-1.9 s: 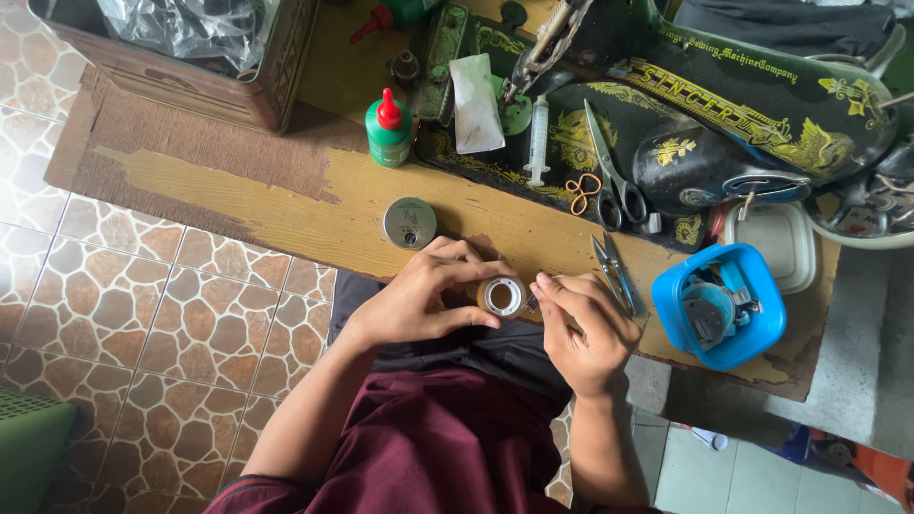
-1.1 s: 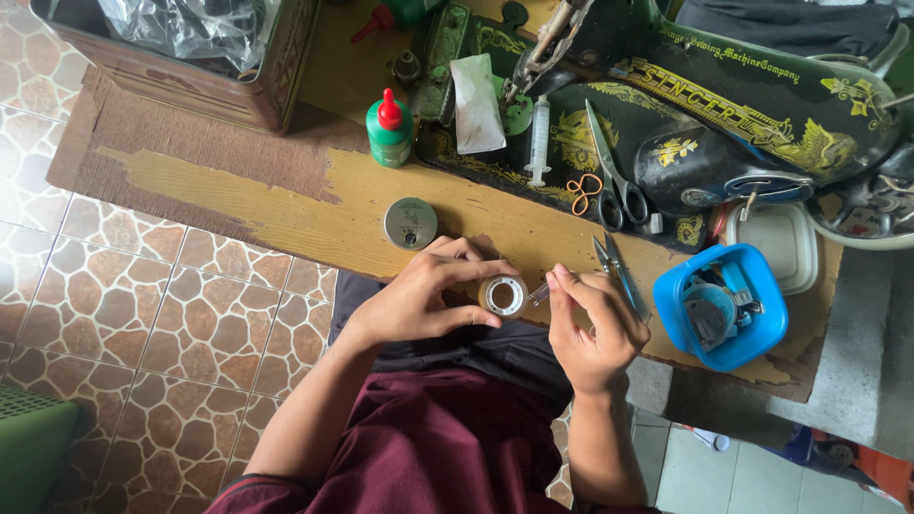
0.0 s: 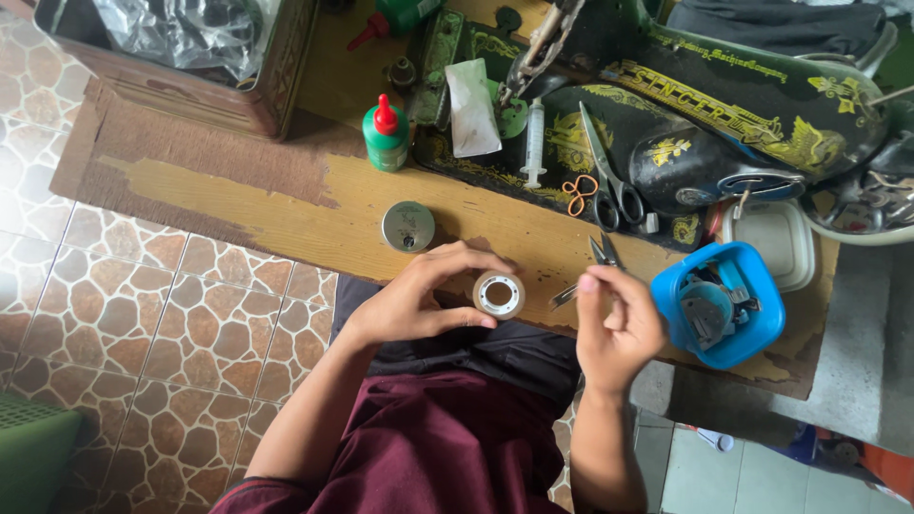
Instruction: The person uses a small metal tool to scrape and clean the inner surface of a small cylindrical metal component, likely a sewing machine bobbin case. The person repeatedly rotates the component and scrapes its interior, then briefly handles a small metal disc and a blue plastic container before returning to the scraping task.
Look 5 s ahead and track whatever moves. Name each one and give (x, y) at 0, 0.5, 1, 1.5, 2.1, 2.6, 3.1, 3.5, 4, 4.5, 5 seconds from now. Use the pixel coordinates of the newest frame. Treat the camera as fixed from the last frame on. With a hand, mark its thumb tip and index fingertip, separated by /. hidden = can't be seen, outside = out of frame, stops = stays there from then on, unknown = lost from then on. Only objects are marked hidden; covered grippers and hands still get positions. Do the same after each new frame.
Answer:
small yellowish tape roll with white core: (498, 294) (495, 290) (499, 286) (499, 288) (495, 295) (495, 294) (499, 291) (501, 289) (492, 273) (487, 276) (476, 279)
small metal nail clipper tool: (567, 294) (540, 288) (552, 285) (545, 284) (527, 297) (509, 287) (517, 275) (485, 222) (485, 222) (490, 207) (479, 227)
left hand: (493, 330)/(510, 272) (493, 328)/(500, 267) (494, 323)/(504, 262) (493, 322)/(506, 260) (492, 329)/(504, 268) (493, 329)/(508, 264) (494, 322)/(510, 261) (494, 321)/(507, 274) (492, 305)/(478, 274) (494, 315)/(493, 252) (487, 317)/(483, 253)
right hand: (588, 281)/(600, 270) (547, 282)/(566, 275) (555, 284)/(566, 269) (544, 281)/(556, 267) (516, 295)/(530, 280) (499, 303)/(519, 278) (515, 297)/(528, 272) (512, 313)/(522, 279) (510, 247)/(511, 227) (478, 214)/(491, 190) (482, 207)/(488, 204)

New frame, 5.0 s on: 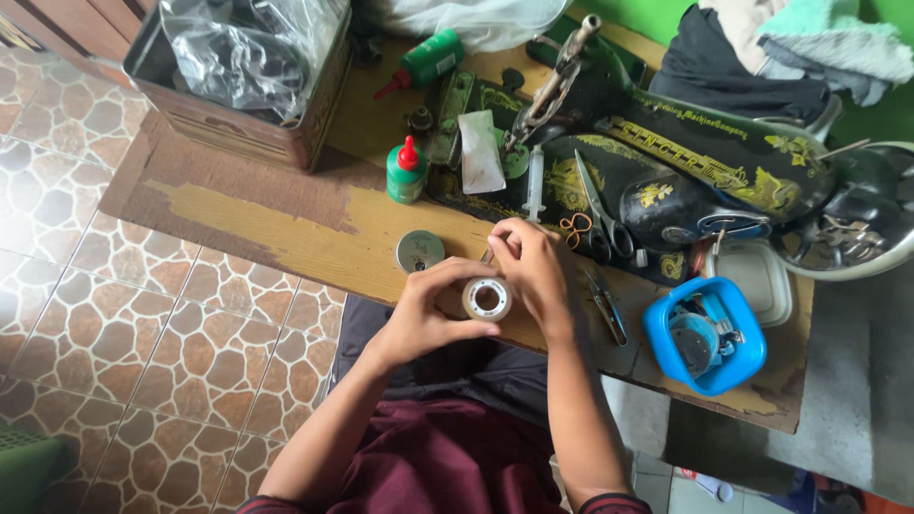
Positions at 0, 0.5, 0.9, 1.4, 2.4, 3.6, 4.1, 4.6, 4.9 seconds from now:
small yellowish tape roll with white core: (487, 298) (439, 323) (442, 330) (434, 330) (436, 327) (444, 319) (446, 318) (441, 309) (448, 292)
small metal nail clipper tool: (490, 254) (486, 265) (477, 275) (490, 262) (458, 339) (456, 332) (454, 331) (447, 324) (461, 298)
left hand: (496, 333)/(494, 275) (458, 354)/(442, 289) (458, 360)/(444, 295) (452, 359)/(432, 300) (456, 355)/(435, 300) (463, 340)/(428, 319) (465, 342)/(427, 319) (466, 333)/(424, 312) (472, 313)/(433, 298)
right hand: (491, 239)/(496, 237) (498, 249)/(503, 245) (485, 267)/(493, 258) (481, 279)/(491, 274) (505, 333)/(495, 327) (493, 319)/(481, 322) (484, 319)/(474, 320) (473, 313)/(473, 316) (485, 289)/(481, 270)

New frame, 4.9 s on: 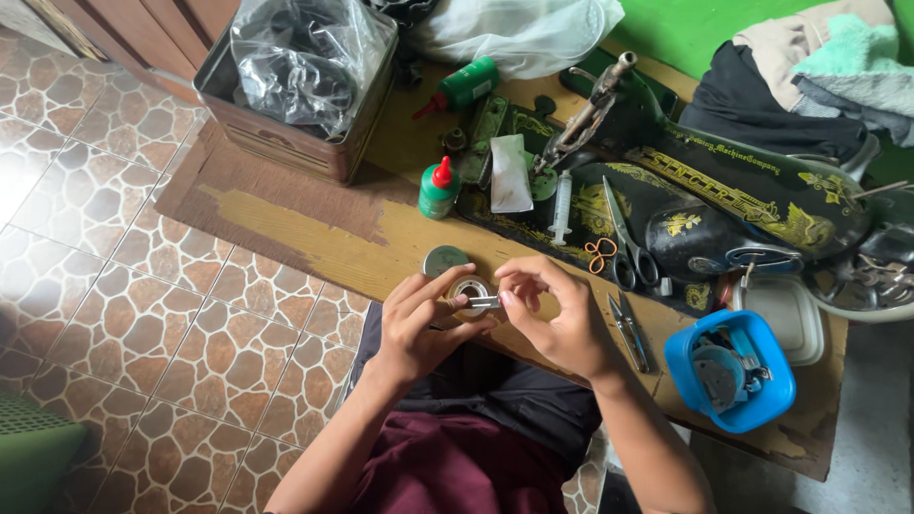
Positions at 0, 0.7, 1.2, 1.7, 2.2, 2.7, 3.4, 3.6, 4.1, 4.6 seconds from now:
small yellowish tape roll with white core: (470, 297) (486, 278) (495, 284) (493, 280) (492, 282) (488, 285) (489, 272) (490, 275) (491, 274) (478, 266)
small metal nail clipper tool: (484, 301) (497, 279) (505, 282) (511, 275) (509, 267) (508, 269) (505, 271) (511, 269) (522, 280) (518, 270)
left hand: (492, 320)/(455, 302) (505, 304)/(471, 258) (508, 311)/(490, 267) (506, 310)/(500, 267) (510, 313)/(496, 263) (510, 313)/(484, 263) (510, 300)/(484, 261) (513, 304)/(482, 261) (512, 305)/(473, 262) (492, 290)/(460, 247)
right hand: (506, 296)/(502, 277) (507, 283)/(506, 267) (504, 289)/(506, 271) (508, 286)/(511, 257) (512, 283)/(522, 262) (519, 271)/(530, 260) (511, 279)/(511, 260) (525, 278)/(520, 266) (537, 287)/(537, 273) (532, 273)/(532, 252)

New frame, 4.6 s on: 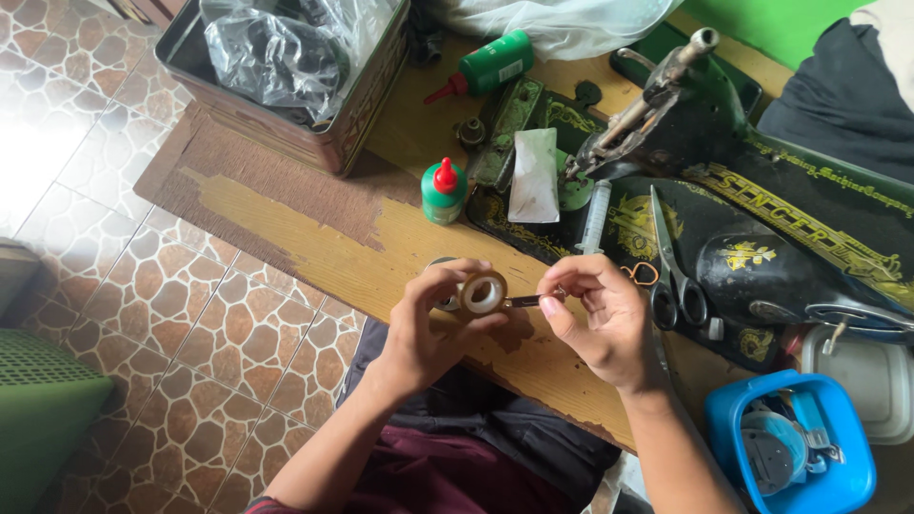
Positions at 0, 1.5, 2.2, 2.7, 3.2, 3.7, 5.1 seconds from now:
small yellowish tape roll with white core: (483, 293) (495, 309) (499, 308) (498, 304) (503, 307) (502, 308) (497, 304)
left hand: (498, 320)/(460, 271) (514, 335)/(483, 289) (512, 345)/(481, 276) (512, 340)/(477, 269) (511, 335)/(497, 290) (505, 334)/(487, 292) (505, 332)/(471, 266)
right hand: (548, 306)/(550, 280) (519, 302)/(523, 293) (517, 295)/(522, 285) (524, 291)/(514, 283) (527, 288)/(512, 281) (531, 292)/(518, 287) (527, 309)/(525, 313)

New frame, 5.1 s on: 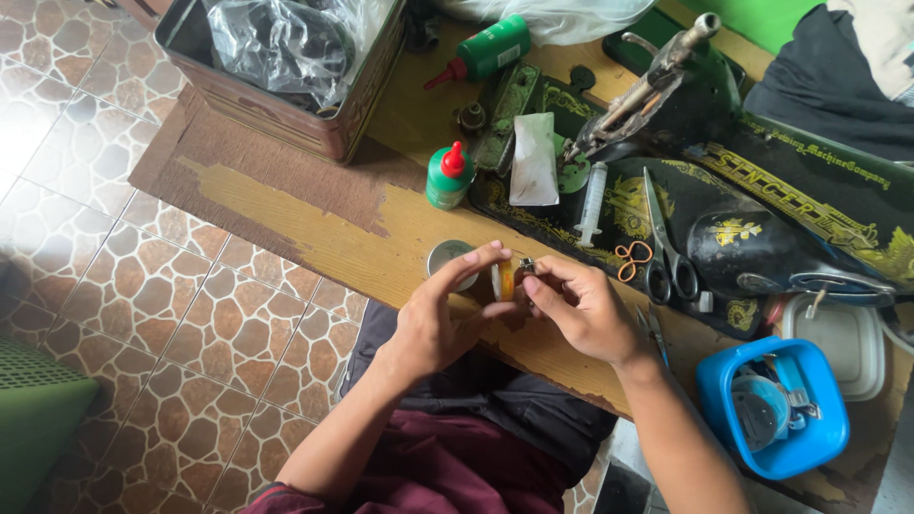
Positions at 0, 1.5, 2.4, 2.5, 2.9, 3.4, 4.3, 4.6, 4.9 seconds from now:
small metal nail clipper tool: (526, 268) (537, 259) (540, 271) (539, 272) (542, 273) (548, 273) (536, 289) stops
left hand: (510, 309)/(478, 244) (519, 315)/(509, 254) (520, 312)/(505, 254) (518, 311)/(501, 252) (516, 311)/(495, 246) (513, 314)/(492, 247) (509, 313)/(494, 248) (514, 312)/(502, 253) (506, 305)/(512, 275)
right hand: (529, 287)/(526, 292) (548, 261)/(532, 248) (559, 282)/(539, 264) (561, 281)/(538, 265) (557, 283)/(533, 264) (553, 284)/(534, 260) (522, 297)/(523, 267) (528, 294)/(531, 273) (527, 297)/(535, 287)

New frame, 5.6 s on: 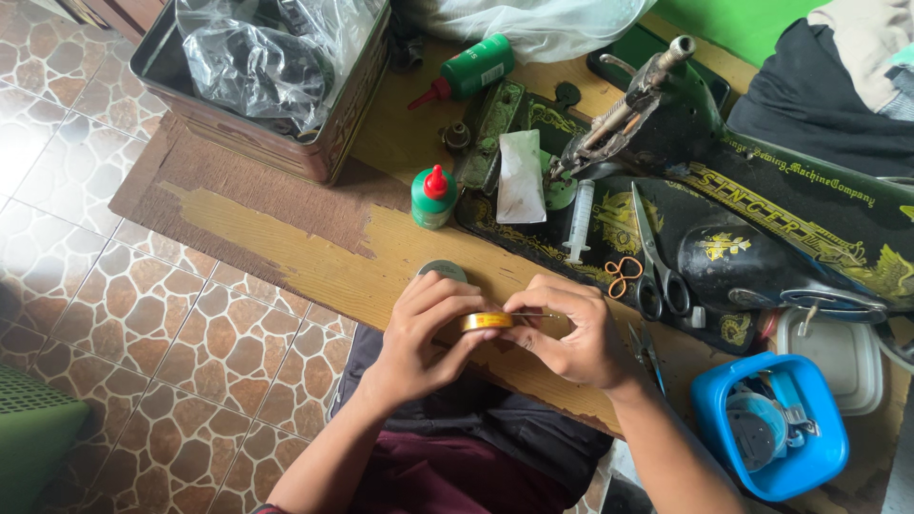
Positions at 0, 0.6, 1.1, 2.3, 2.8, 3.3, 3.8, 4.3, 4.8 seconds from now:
small yellowish tape roll with white core: (487, 323) (470, 300) (483, 309) (497, 316) (498, 319) (494, 319) (493, 314) (493, 316) (485, 315)
small metal nail clipper tool: (531, 314) (521, 295) (524, 289) (530, 292) (530, 291) (532, 293) (530, 287) (533, 293) (520, 286)
left hand: (490, 333)/(485, 305) (472, 310)/(471, 287) (483, 315)/(480, 286) (485, 310)/(485, 284) (487, 312)/(491, 286) (484, 308)/(491, 282) (498, 323)/(494, 281) (507, 337)/(496, 289) (507, 335)/(489, 287)
right hand: (505, 331)/(508, 309) (516, 302)/(505, 295) (527, 289)/(529, 309) (529, 294)/(532, 310) (530, 287)/(539, 315) (513, 311)/(512, 303) (512, 310)/(511, 298) (514, 314)/(516, 303) (520, 307)/(516, 305)

